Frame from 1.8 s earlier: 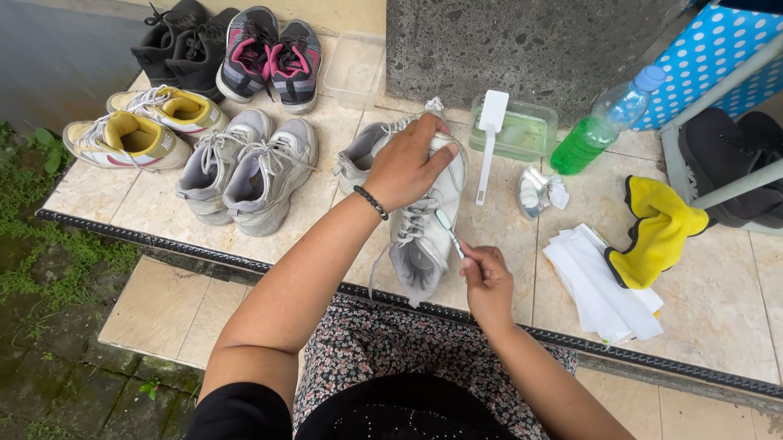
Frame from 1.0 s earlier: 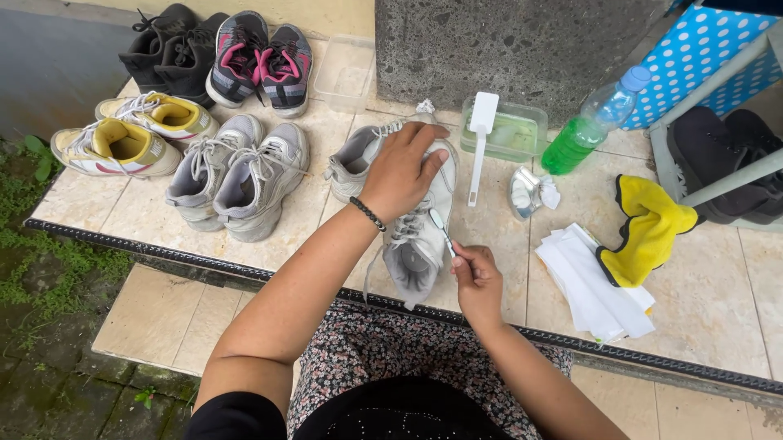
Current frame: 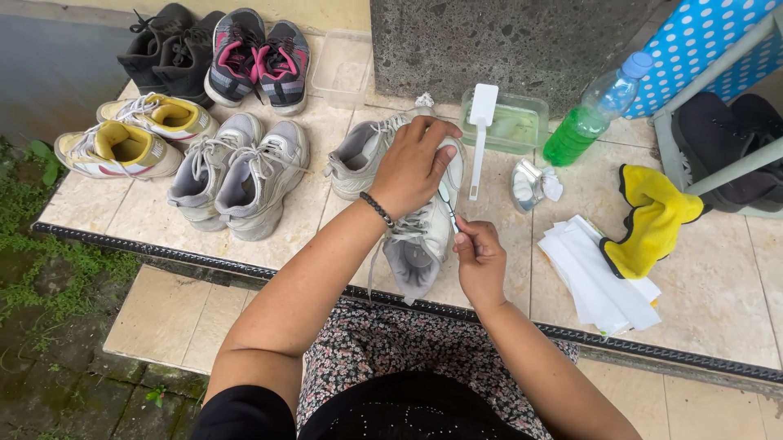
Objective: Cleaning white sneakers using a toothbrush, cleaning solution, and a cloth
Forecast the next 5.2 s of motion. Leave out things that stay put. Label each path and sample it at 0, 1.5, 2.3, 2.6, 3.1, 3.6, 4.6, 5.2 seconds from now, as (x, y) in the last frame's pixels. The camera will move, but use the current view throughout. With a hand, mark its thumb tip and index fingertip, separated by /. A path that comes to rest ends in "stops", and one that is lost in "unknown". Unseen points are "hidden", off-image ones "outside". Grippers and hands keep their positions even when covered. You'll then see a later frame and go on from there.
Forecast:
white lace-up sneaker: (425, 218) (423, 215) (403, 213) (408, 212) (409, 211) (417, 220) stops
toothbrush: (453, 218) (455, 217) (470, 249) (441, 241) (432, 262) (458, 219) (469, 209) (465, 208)
left hand: (450, 147)/(456, 135) (446, 145)/(450, 132) (418, 142)/(413, 125) (437, 157)/(428, 133) (442, 160)/(436, 134) (467, 174)/(464, 146) (459, 167)/(455, 139) (466, 167)/(463, 140)
right hand: (462, 233)/(459, 221) (469, 233)/(466, 219) (481, 269)/(479, 256) (445, 249)/(443, 240) (437, 268)/(437, 262) (476, 222)/(472, 220) (488, 213)/(481, 210) (482, 212)/(476, 208)

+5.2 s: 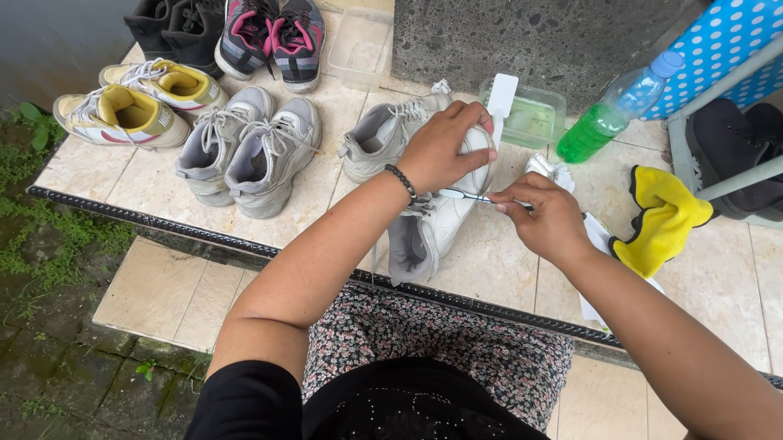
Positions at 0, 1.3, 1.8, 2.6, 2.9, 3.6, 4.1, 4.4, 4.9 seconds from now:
toothbrush: (482, 198) (469, 211) (486, 208) (484, 208) (487, 214) (492, 226) (464, 237) (477, 234) (464, 238)
left hand: (490, 155)/(488, 128) (490, 154)/(488, 132) (480, 150)/(475, 127) (472, 145)/(465, 124) (472, 144)/(464, 122) (471, 146)/(466, 123) (493, 159)/(492, 137) (471, 144)/(466, 123) (494, 156)/(494, 134)
right hand: (499, 203)/(494, 198) (483, 216)/(480, 214) (500, 214)/(497, 209) (499, 213)/(494, 207) (502, 220)/(497, 214) (505, 234)/(501, 228) (475, 244)/(473, 238) (491, 242)/(486, 236) (472, 243)/(471, 237)

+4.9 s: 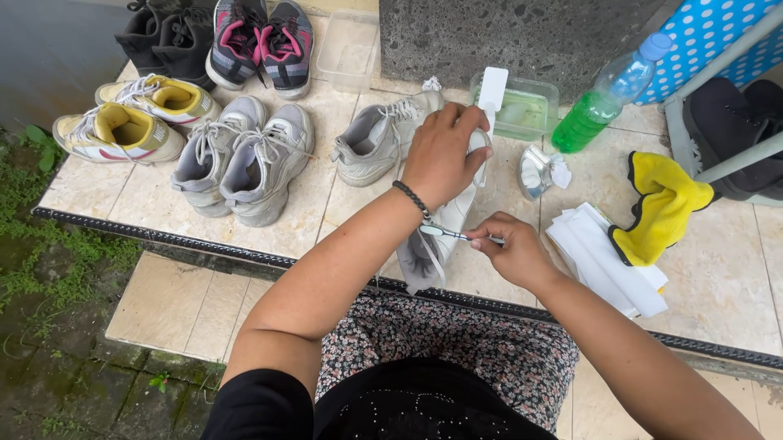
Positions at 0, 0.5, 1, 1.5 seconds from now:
white lace-up sneaker: (445, 208) (421, 199) (432, 195) (442, 192)
toothbrush: (460, 236) (503, 213) (482, 228) (502, 227)
left hand: (483, 151)/(481, 130) (454, 124)/(458, 110) (457, 126)/(461, 106) (436, 215)/(446, 169)
right hand: (469, 241)/(466, 234) (458, 238)/(478, 214) (449, 236)/(459, 220) (463, 233)/(472, 222)

